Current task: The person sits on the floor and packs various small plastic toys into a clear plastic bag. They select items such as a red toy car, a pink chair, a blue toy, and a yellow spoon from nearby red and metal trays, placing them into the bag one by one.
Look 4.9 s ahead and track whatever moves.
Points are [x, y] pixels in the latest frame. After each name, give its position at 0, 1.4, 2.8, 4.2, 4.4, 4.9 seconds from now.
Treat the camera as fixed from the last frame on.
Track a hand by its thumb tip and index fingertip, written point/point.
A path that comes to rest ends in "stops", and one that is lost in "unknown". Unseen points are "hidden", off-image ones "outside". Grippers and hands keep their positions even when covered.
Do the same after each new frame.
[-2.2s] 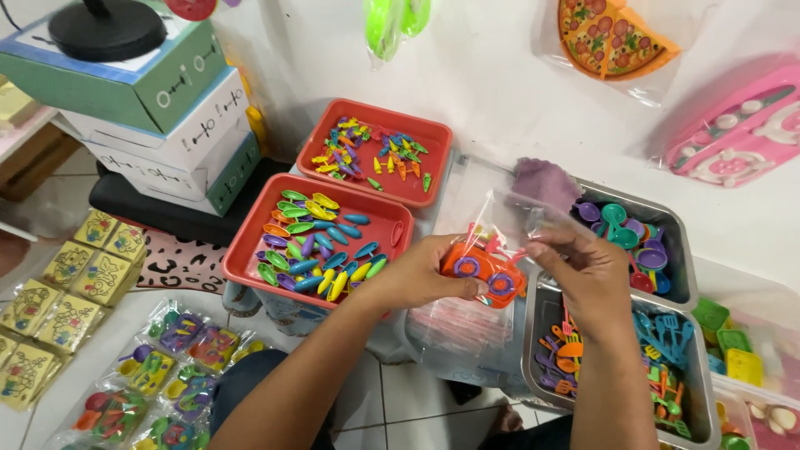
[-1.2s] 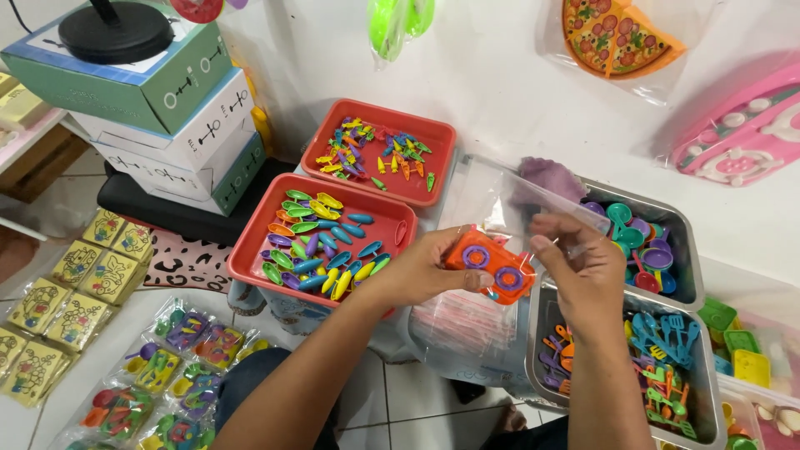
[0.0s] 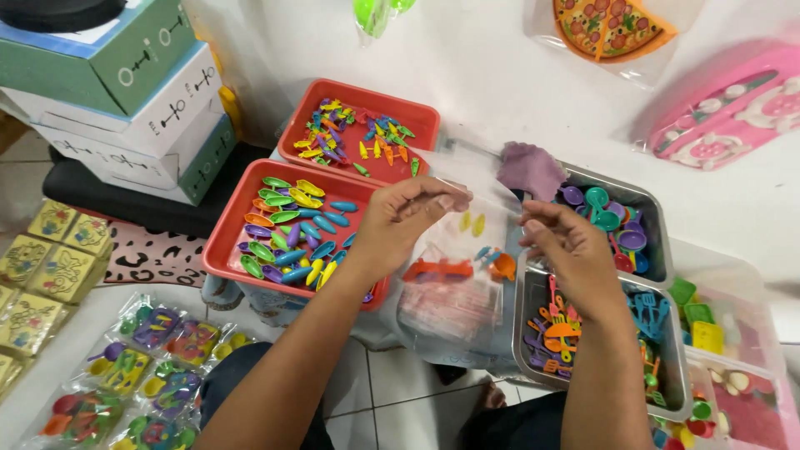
clear plastic bag: [460, 238] [449, 248] [437, 261] [434, 266] [438, 261] [456, 246]
orange toy stove with purple rings: [439, 270] [431, 296] [422, 310] [420, 316] [425, 316] [431, 313]
pair of small blue toy pieces: [486, 256] [471, 251] [493, 205] [440, 212] [444, 205] [463, 199]
left hand: [449, 201]/[460, 189] [462, 208]/[464, 185] [465, 223]/[474, 206] [464, 230]/[467, 220] [459, 220]/[467, 204] [460, 217]/[459, 205]
right hand: [529, 228]/[526, 205] [476, 250]/[482, 242] [530, 213]/[529, 201] [484, 213]/[473, 203] [476, 192]/[462, 174] [504, 209]/[512, 198]

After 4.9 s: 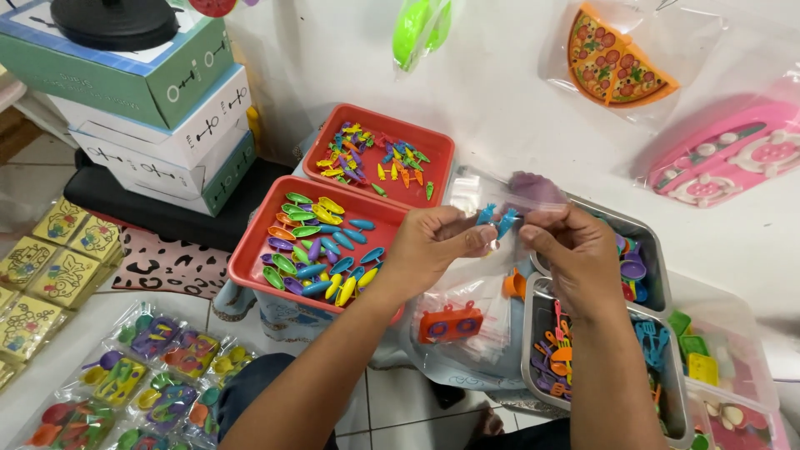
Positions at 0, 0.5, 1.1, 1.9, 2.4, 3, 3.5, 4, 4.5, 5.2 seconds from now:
clear plastic bag: [478, 262] [499, 255] [522, 249] [530, 237] [550, 228] [581, 218] [592, 226] [621, 222] [620, 198] [553, 221]
orange toy stove with purple rings: [451, 325] [464, 311] [480, 300] [488, 292] [496, 294] [511, 295] [510, 294] [524, 285] stops
pair of small blue toy pieces: [498, 219] [534, 231] [513, 250] [513, 247] [517, 245] [533, 242] [522, 255] [538, 253] [535, 264] [530, 265]
left hand: [485, 236]/[484, 224] [512, 275]/[517, 239] [510, 273]/[510, 261] [500, 276]/[502, 264] [504, 275]/[510, 260] [513, 280]/[518, 267] [511, 277]/[512, 267] [517, 300]/[518, 272] stops
right hand: [524, 231]/[532, 221] [536, 252]/[549, 240] [541, 255]/[547, 242] [538, 250]/[541, 239] [538, 252]/[540, 242] [545, 253]/[547, 242] [553, 249]/[553, 237] [561, 254]/[560, 241] [572, 252]/[570, 240] [559, 248]/[561, 242]

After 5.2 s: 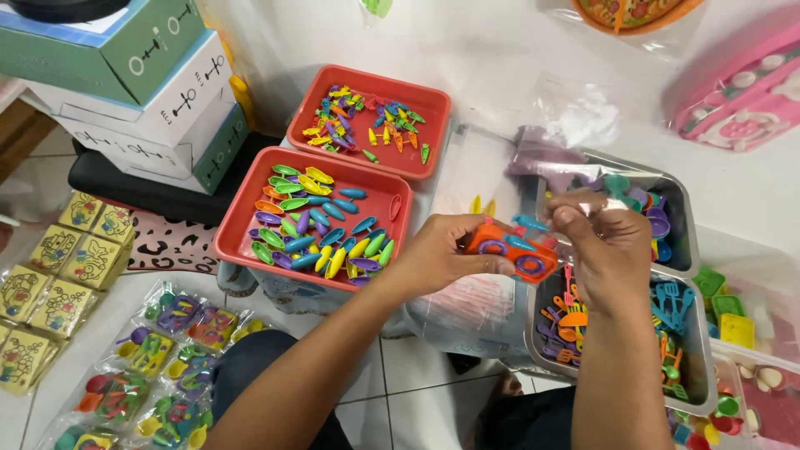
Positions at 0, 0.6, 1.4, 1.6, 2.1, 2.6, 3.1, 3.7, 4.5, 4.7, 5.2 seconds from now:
clear plastic bag: [548, 181] [534, 207] [529, 208] [531, 205] [529, 201] [519, 205] [522, 198] [515, 196] [506, 192] [462, 232] [466, 205]
orange toy stove with purple rings: [512, 251] [513, 247] [511, 245] [512, 244] [510, 241] [501, 238] [498, 235] [500, 229] [495, 223] [466, 266] [456, 260]
pair of small blue toy pieces: [524, 233] [512, 233] [502, 230] [505, 230] [504, 236] [496, 233] [495, 237] [495, 229] [490, 223] [462, 270] hidden
left hand: [505, 271]/[507, 238] [501, 263]/[500, 237] [509, 250]/[508, 240] [505, 248]/[504, 240] [502, 258]/[501, 241] [486, 253]/[496, 224] [494, 260]/[498, 219] [494, 245]/[493, 229] [496, 267]/[492, 221] [466, 195]/[480, 170] [482, 201]/[483, 183]
right hand: [557, 211]/[560, 204] [547, 218]/[556, 207] [529, 224]/[537, 210] [539, 214]/[550, 202] [535, 214]/[538, 206] [533, 211]/[530, 206] [509, 234]/[522, 206] [531, 214]/[531, 203] [518, 226]/[526, 194] [487, 265]/[481, 227] [540, 227]/[535, 194]

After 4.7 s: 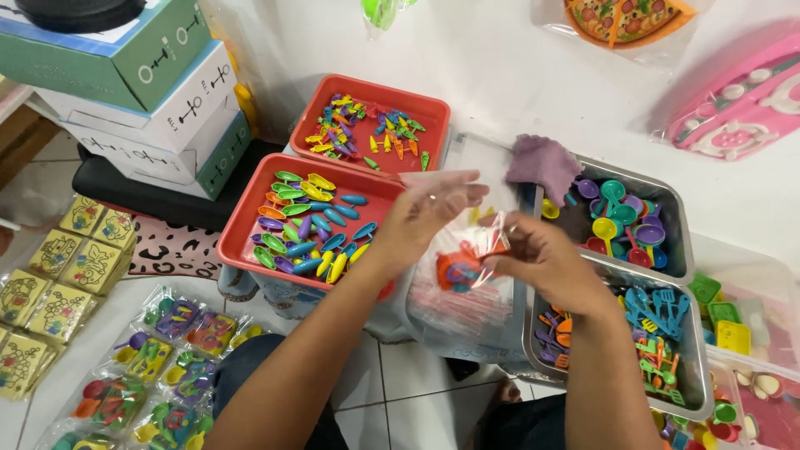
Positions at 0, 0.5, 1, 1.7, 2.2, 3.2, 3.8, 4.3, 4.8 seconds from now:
clear plastic bag: [460, 235] [464, 209] [463, 201] [448, 199] [434, 192] [463, 210] [507, 229] [479, 242] [471, 207]
orange toy stove with purple rings: [464, 269] [454, 262] [443, 253] [426, 255] [413, 248] hidden hidden hidden [444, 240]
pair of small blue toy pieces: [460, 273] hidden hidden [416, 262] hidden hidden hidden hidden [450, 233]
small orange toy cup: [515, 257] [515, 257] [515, 257] [510, 254] [472, 230] stops
yellow toy spoon: [605, 230] [605, 230] [605, 230] [605, 230] [605, 230] [605, 230] [605, 230] [605, 230] [596, 204]
left hand: [464, 199]/[477, 175] [480, 204]/[481, 187] [460, 186]/[479, 175] [438, 171]/[457, 160] [432, 165]/[448, 152] [452, 203]/[463, 193] [476, 226]/[491, 218] [499, 273]/[501, 272] [468, 198]/[483, 194]
right hand: [485, 267]/[479, 231] [536, 231]/[531, 199] [487, 226]/[493, 206] [511, 271]/[510, 226] [532, 188]/[528, 163] [504, 217]/[516, 219] [584, 234]/[580, 219] [646, 221]/[646, 211] [599, 216]/[603, 212]

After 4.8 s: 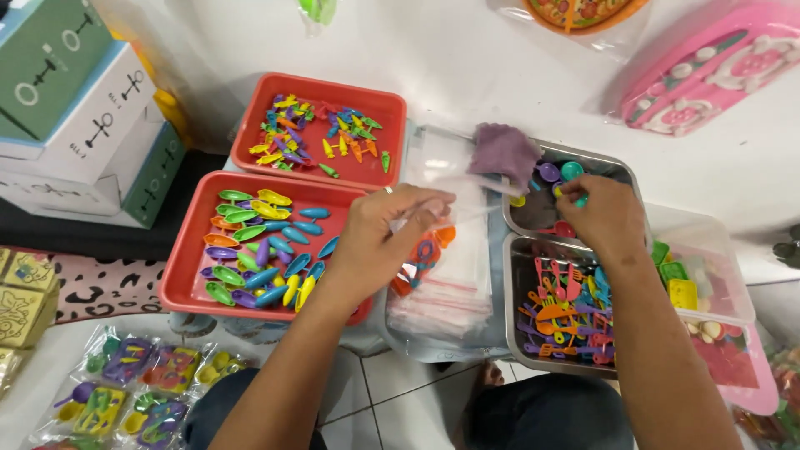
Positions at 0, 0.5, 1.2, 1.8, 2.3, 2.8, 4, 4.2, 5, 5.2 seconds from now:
clear plastic bag: [444, 222] [436, 221] [427, 225] [455, 221] [488, 237] [494, 244] [483, 234] [483, 232] [517, 223] [507, 197]
orange toy stove with purple rings: [418, 262] [408, 271] [401, 276] [432, 277] [474, 280] [467, 286] [460, 292] [454, 295] [466, 267] [465, 258]
pair of small blue toy pieces: [424, 254] [415, 263] [402, 277] hidden hidden hidden hidden hidden hidden hidden
pair of yellow toy corn pieces: hidden hidden hidden [605, 182] [572, 220] [528, 238] [496, 214] [489, 210] [483, 250] [483, 239]
yellow toy spoon: [559, 191] [467, 246] [480, 251] stops
left hand: [439, 214]/[455, 207] [426, 195]/[444, 191] [416, 197]/[436, 189] [443, 206]/[463, 193] [497, 253]/[508, 228] [492, 256]/[506, 229] [488, 256]/[490, 240] [488, 257]/[488, 237] [465, 288]/[479, 245] [463, 274]/[470, 232]
right hand: [563, 203]/[565, 197] [434, 218]/[442, 202] [424, 222]/[428, 191] [632, 199]/[640, 172] [585, 239]/[606, 212] [540, 253]/[543, 224] [515, 251]/[514, 175] [492, 224]/[494, 207] [561, 190]/[555, 179] [503, 234]/[523, 153]

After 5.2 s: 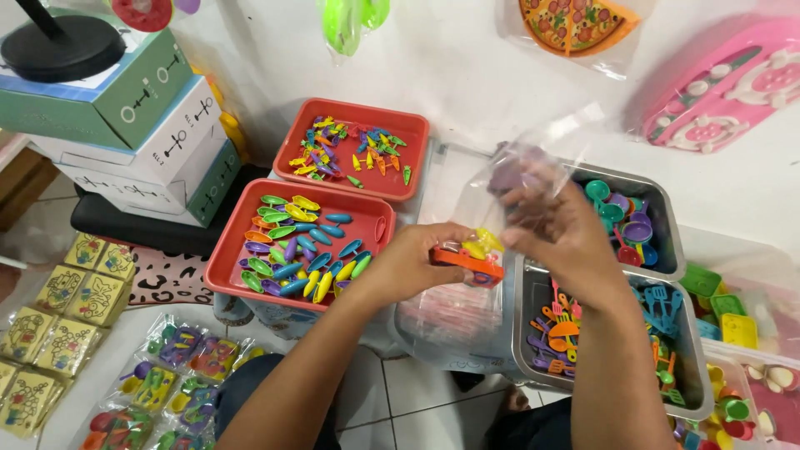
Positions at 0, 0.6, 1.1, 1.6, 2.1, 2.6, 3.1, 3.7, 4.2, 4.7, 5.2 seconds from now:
clear plastic bag: [506, 206] [507, 168] [496, 167] [468, 154] [464, 185] [465, 196] [491, 210] [489, 211] [485, 208] [486, 211] [499, 216]
orange toy stove with purple rings: [468, 264] [464, 244] [463, 245] [462, 241] [461, 229] [464, 223] [465, 234] [464, 236] [461, 236] [462, 238] [468, 236]
pair of small blue toy pieces: hidden [468, 258] [460, 258] [450, 257] [456, 252] [461, 247] [466, 242] [451, 241] stops
pair of yellow toy corn pieces: [481, 245] [476, 217] [470, 224] [463, 211] [473, 209] [444, 211] [496, 221] [497, 224] [495, 225] [493, 231] [498, 235]
left hand: [464, 278]/[474, 239] [465, 243]/[457, 228] [469, 253]/[466, 232] [458, 231]/[458, 223] [454, 230]/[456, 204] [452, 236]/[447, 186] [457, 248]/[462, 206] [464, 262]/[466, 197] [463, 264]/[465, 211] [469, 268]/[467, 211] [469, 261]/[469, 220]
right hand: [499, 240]/[522, 166] [494, 223]/[490, 211] [495, 212]/[493, 219] [476, 264]/[479, 239] [470, 247]/[481, 227] [470, 240]/[479, 218] [518, 216]/[514, 203] [520, 212]/[524, 203] [537, 200]/[523, 201] [516, 210]/[519, 204] [517, 213]/[525, 201]

